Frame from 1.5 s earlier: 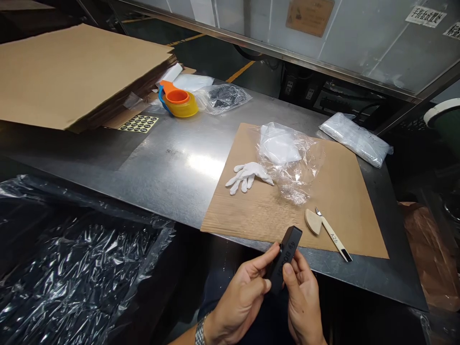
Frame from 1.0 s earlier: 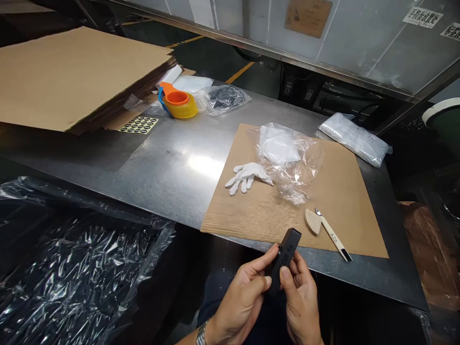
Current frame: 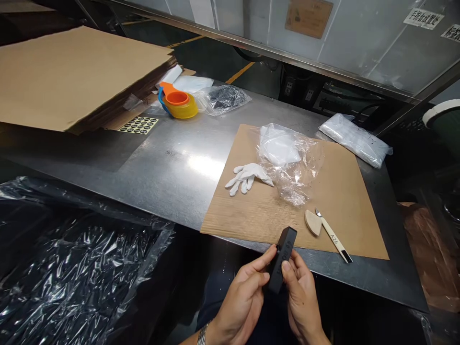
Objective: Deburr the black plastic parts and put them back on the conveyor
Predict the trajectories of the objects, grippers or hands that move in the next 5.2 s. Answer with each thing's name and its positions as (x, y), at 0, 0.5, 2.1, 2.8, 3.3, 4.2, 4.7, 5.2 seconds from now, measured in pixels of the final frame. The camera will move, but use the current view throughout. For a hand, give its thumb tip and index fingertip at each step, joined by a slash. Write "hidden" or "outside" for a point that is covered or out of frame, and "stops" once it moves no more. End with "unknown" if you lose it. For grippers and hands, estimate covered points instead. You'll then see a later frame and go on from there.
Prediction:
black plastic housing: (282, 259) (264, 249) (267, 224) (267, 224) (277, 222) (283, 235) (255, 247) (257, 235)
small clear plastic bag: hidden hidden (265, 216) (268, 204) (237, 208) (240, 209) (246, 209) (232, 205)
left hand: (272, 275)/(277, 248) (259, 237)/(263, 226) (275, 190)/(275, 197) (259, 207)/(263, 200) (229, 204)/(237, 198) (238, 211)/(242, 207) (237, 213)/(245, 208) (237, 219)/(244, 214)
right hand: (283, 261)/(284, 243) (271, 250)/(272, 230) (292, 208)/(294, 221) (275, 207)/(283, 216) (273, 217)/(275, 226) (274, 236)/(273, 232) (258, 245)/(258, 254) (264, 237)/(259, 241)

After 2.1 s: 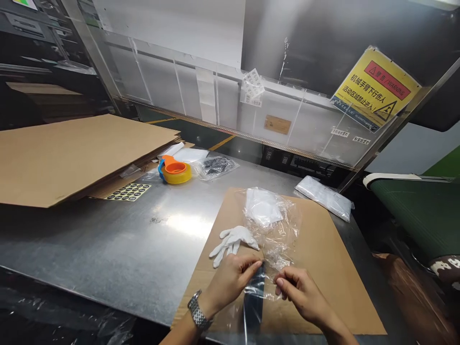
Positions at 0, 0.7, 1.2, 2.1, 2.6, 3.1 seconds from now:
black plastic housing: (254, 302) (254, 302) (264, 298) (270, 315) (240, 340) (242, 320)
small clear plastic bag: (252, 292) (254, 276) (221, 284) (224, 285) (231, 285) (216, 281)
left hand: (261, 261)/(261, 268) (245, 281)/(250, 272) (213, 280)/(222, 270) (222, 288)/(226, 281) (221, 291)/(230, 283) (221, 299)/(228, 291)
right hand: (276, 278)/(280, 293) (261, 279)/(269, 289) (259, 291)/(262, 304) (262, 319)/(260, 312) (244, 336)/outside (250, 323)/(244, 330)

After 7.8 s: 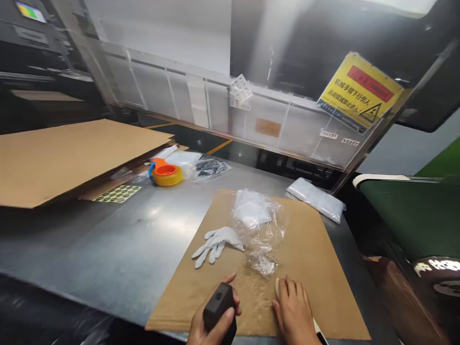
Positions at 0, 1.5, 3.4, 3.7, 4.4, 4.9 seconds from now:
black plastic housing: (221, 316) outside outside outside outside outside
beige wedge-shaped block: (278, 287) outside outside outside (270, 299) (270, 299)
cream-handled utility knife: (319, 334) (319, 334) (319, 334) (319, 334) (298, 301) (301, 311)
left hand: (234, 305)/(233, 277) (205, 306)/(229, 310) (205, 318)/(217, 321) (202, 317)/(213, 321) outside/(213, 321) outside/(211, 341)
right hand: (275, 294)/(276, 278) outside/(254, 344) outside unknown

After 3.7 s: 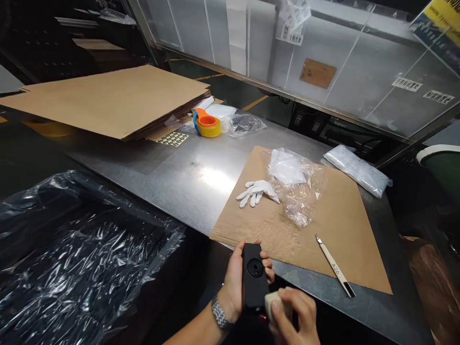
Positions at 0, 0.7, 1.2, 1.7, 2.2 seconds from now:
black plastic housing: (254, 276) (258, 261) (253, 284) (254, 289) (268, 286)
beige wedge-shaped block: (287, 282) (306, 243) stops
cream-handled utility knife: (335, 267) (326, 252) (330, 259) (306, 269) (303, 282)
left hand: (252, 240)/(262, 244) (272, 266)/(262, 245) (267, 261)/(263, 256) (271, 270)/(267, 259) (276, 300)/(280, 271)

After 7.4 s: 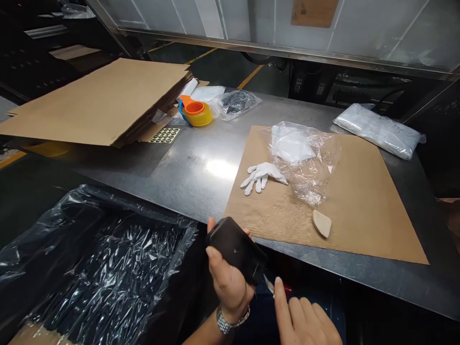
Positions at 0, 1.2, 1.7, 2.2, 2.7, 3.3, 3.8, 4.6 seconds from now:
black plastic housing: (237, 250) (252, 252) (256, 253) (259, 255) (263, 258) (265, 255) (265, 248) (273, 260)
cream-handled utility knife: (277, 295) (290, 296) (296, 296) (293, 295) (294, 295) (295, 294) (340, 267) (363, 226)
left hand: (207, 246)/(210, 221) (233, 230)/(239, 213) (239, 227)/(244, 215) (249, 226)/(254, 217) (254, 227)/(259, 217) (256, 224)/(259, 214) (256, 218)/(265, 209) (271, 229)/(288, 242)
right hand: (289, 303)/(278, 281) (292, 301)/(287, 280) (294, 295)/(290, 277) (297, 294)/(298, 305) (295, 295)/(300, 307) (294, 292)/(300, 307) (329, 248)/(319, 246) (289, 257)/(286, 230)

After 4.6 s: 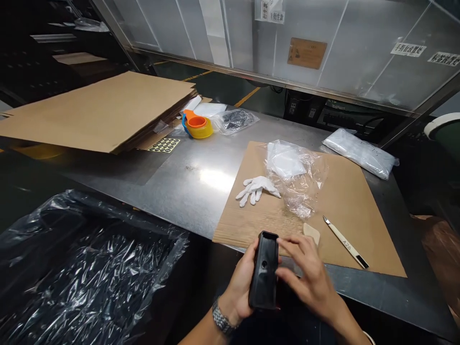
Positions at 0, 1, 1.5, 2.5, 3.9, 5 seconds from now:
black plastic housing: (264, 271) (270, 288) (273, 291) (274, 241) (278, 222) (278, 222)
left hand: (263, 240)/(279, 254) (268, 250)/(280, 247) (271, 254)/(276, 250) (272, 219)/(269, 213) (300, 182)/(310, 174) (309, 171)/(310, 174)
right hand: (280, 267)/(277, 241) (276, 293)/(285, 241) (287, 254)/(287, 285) (303, 216)/(297, 205) (301, 172)/(299, 171) (317, 178)/(319, 187)

